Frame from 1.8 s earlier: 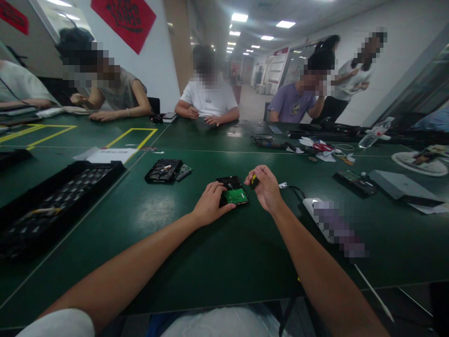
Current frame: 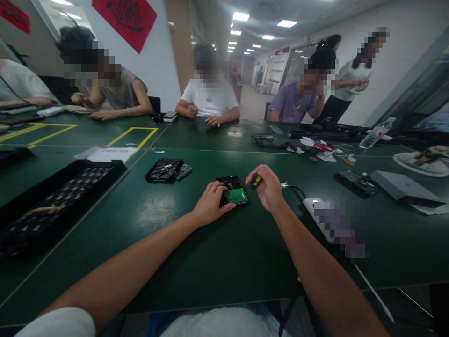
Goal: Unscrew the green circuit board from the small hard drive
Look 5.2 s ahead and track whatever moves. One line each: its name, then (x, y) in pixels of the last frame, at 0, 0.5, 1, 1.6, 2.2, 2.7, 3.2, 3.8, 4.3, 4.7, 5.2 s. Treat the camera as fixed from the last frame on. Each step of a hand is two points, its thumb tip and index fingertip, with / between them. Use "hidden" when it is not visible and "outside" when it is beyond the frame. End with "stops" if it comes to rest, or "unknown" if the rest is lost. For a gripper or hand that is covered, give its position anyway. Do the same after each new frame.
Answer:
right hand: (261, 165)/(256, 174) (263, 164)/(259, 172) (258, 167)/(257, 173) (267, 163)/(258, 172) (257, 168)/(256, 172) (269, 162)/(258, 173) (262, 165)/(254, 174) (264, 164)/(253, 174) (277, 163)/(259, 171) (265, 165)/(258, 173) (259, 167)/(253, 171)

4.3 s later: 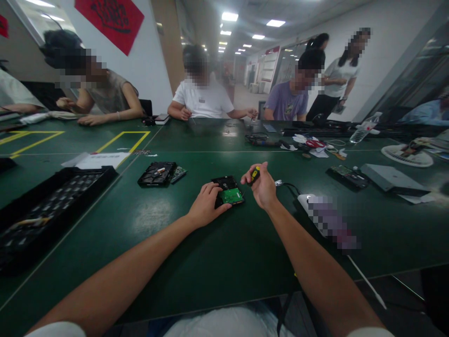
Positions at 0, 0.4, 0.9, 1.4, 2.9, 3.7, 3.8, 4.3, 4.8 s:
black and yellow screwdriver: (253, 176) (250, 178) (248, 179) (252, 176) (244, 174) (250, 177) (250, 176) stops
right hand: (268, 161)/(252, 170) (257, 164)/(250, 172) (251, 166)/(245, 171) (262, 161)/(249, 172) (244, 169)/(241, 165) (245, 182)/(247, 169) (246, 182)/(248, 168) (246, 179)/(251, 169) (248, 178)/(254, 168)

